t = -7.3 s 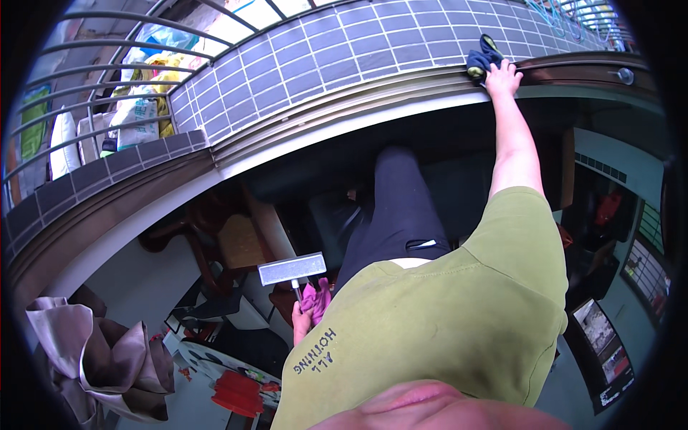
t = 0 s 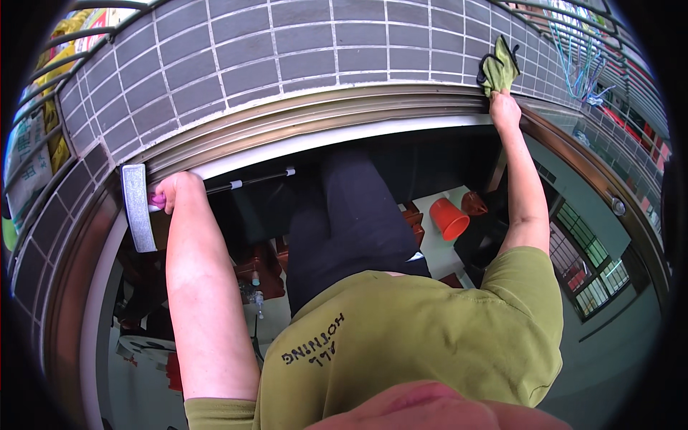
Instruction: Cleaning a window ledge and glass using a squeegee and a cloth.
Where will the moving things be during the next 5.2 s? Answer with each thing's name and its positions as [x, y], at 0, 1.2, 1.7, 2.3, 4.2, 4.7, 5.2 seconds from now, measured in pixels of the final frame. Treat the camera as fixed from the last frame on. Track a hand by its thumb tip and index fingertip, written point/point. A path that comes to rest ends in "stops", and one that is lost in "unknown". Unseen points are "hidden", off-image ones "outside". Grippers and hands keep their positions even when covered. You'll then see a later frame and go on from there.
green and navy cloth: [499, 70] [203, 102] [137, 90] [187, 31] [335, 4] [280, 51] [161, 129]
long-handled squeegee: hidden [151, 200] [151, 194] [176, 220] [227, 237] [231, 235] [241, 239]
pink cloth: hidden [170, 191] [170, 185] [214, 200] [266, 221] [269, 221] [274, 226]
right hand: [493, 100]/[495, 101] [178, 150]/[176, 147] [151, 45]/[139, 53] [215, 42]/[201, 8] outside [275, 59]/[271, 47] [129, 169]/[123, 163]

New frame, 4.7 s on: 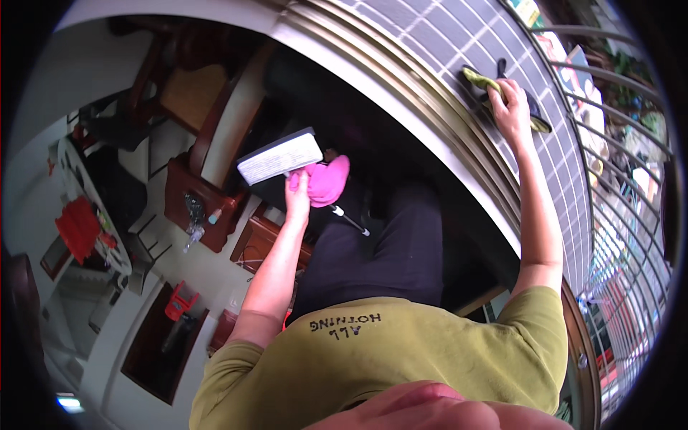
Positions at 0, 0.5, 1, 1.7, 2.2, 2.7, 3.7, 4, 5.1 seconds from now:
green and navy cloth: [497, 92] [395, 25] [395, 19] [383, 20] [417, 45] [385, 32] [449, 78] [379, 17] [545, 167]
long-handled squeegee: [281, 157] [280, 169] [275, 171] [280, 175] [280, 164] [286, 168] [281, 167] [280, 170] [262, 158]
pink cloth: [325, 181] [319, 188] [316, 192] [320, 194] [323, 187] [327, 190] [319, 190] [325, 189] [310, 181]
left hand: [301, 172]/[302, 166] [302, 179]/[301, 174] [298, 181]/[297, 174] [300, 185]/[301, 178] [303, 178]/[303, 171] [309, 180]/[307, 175] [303, 179]/[306, 171] [303, 181]/[304, 174] [287, 171]/[291, 162]
right hand: [491, 93]/[493, 85] [329, 6]/outside [319, 11]/[325, 10] [308, 17]/[303, 15] [358, 49]/[343, 38] [319, 14]/[299, 1] [411, 58]/[412, 48] [313, 11]/[318, 7] [569, 179]/[569, 169]

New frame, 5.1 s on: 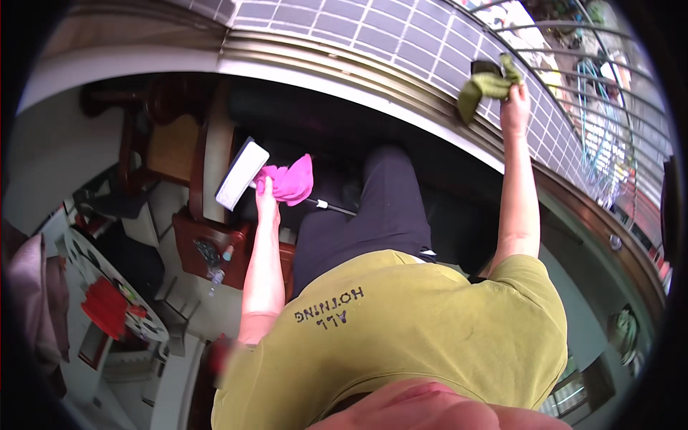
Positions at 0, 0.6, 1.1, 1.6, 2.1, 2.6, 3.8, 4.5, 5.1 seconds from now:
green and navy cloth: [487, 84] [491, 94] [518, 113] [449, 53] [500, 108] outside outside outside [393, 56]
long-handled squeegee: [243, 174] [186, 218] [162, 307] [230, 319] [244, 312] [252, 290] [291, 296] [288, 284] [282, 266]
pink cloth: [289, 181] [237, 205] [192, 261] [273, 312] [287, 310] [297, 284] [326, 291] [321, 278] [314, 264]
left hand: [266, 178]/[269, 170] [207, 206]/[215, 196] [173, 285]/[177, 274] [250, 307]/[247, 301] [267, 306]/[264, 305] [280, 289]/[272, 291] [317, 299]/[310, 298] [309, 286]/[304, 284] [303, 267]/[296, 264]
right hand: [514, 83]/[510, 75] [498, 100]/[514, 97] [531, 120]/[536, 112] [452, 43]/[453, 42] [517, 86]/[521, 99] outside outside outside [417, 87]/[394, 69]

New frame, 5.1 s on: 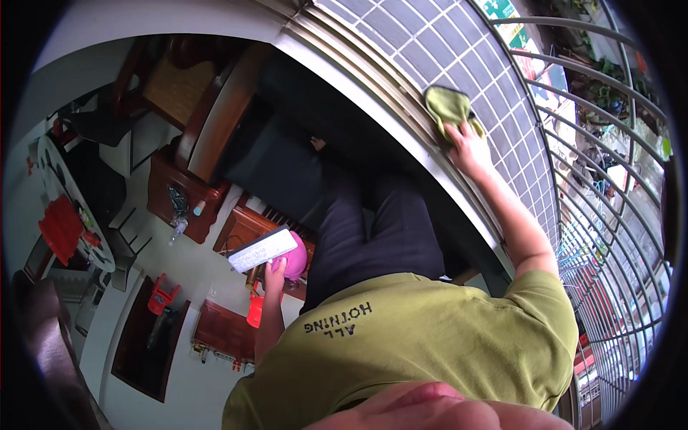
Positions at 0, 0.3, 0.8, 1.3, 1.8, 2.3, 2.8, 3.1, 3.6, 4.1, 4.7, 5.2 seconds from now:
green and navy cloth: [451, 112] [410, 66] [366, 58] [475, 147] [356, 57] [367, 70] [468, 159] [391, 85] [328, 49] [403, 100] [468, 67] [424, 60]
long-handled squeegee: [262, 250] [265, 247] [273, 248] [273, 245] [268, 246] [276, 245] [276, 240] [273, 237] [281, 242] [272, 238] [271, 234] [275, 238]
pink cloth: [292, 257] [299, 254] [304, 257] [302, 259] [297, 253] [309, 256] [306, 250] [301, 252] [310, 254] [300, 245] [302, 245] [308, 248]
left hand: [283, 258]/[275, 251] [286, 258]/[279, 253] [294, 258]/[287, 253] [293, 255]/[285, 249] [288, 255]/[281, 251] [296, 256]/[290, 251] [295, 250]/[287, 244] [292, 248]/[285, 243] [301, 253]/[295, 248] [291, 247]/[284, 242] [291, 245]/[284, 238] [294, 249]/[288, 244]
right hand: [458, 150]/[447, 125] [406, 91]/[393, 69] [335, 29]/[337, 28] [473, 172]/[468, 154] [341, 41]/[336, 27] [346, 48]/[345, 40] [474, 170]/[473, 161] [382, 70]/[382, 57] [311, 35]/[312, 31] [412, 116]/[403, 100] [493, 117]/[496, 109] [446, 45]/[455, 42]

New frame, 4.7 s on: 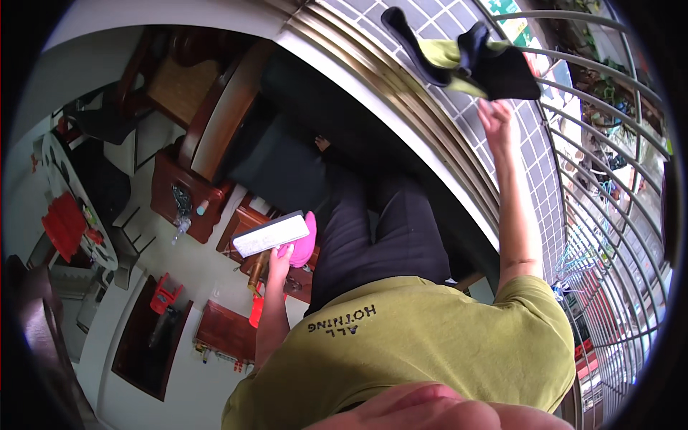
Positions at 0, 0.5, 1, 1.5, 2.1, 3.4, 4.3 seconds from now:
green and navy cloth: [469, 62] [424, 55] [382, 25] [390, 40] [450, 111] [519, 182] [547, 203]
long-handled squeegee: [271, 234] [275, 239] [278, 239] [271, 239] [269, 228] [222, 188] [208, 205]
pink cloth: [303, 245] [309, 249] [306, 251] [299, 253] [296, 245] [264, 214] [252, 227]
left hand: [291, 245]/[284, 239] [295, 249]/[288, 244] [297, 249]/[289, 244] [291, 250]/[285, 245] [288, 239]/[282, 233] [246, 214]/[239, 200] [234, 222]/[231, 220]
right hand: [495, 113]/[498, 104] [445, 40]/[454, 37] outside [323, 49]/[325, 46] [431, 141]/[430, 131] [508, 200]/[521, 197] [571, 232]/[565, 229]

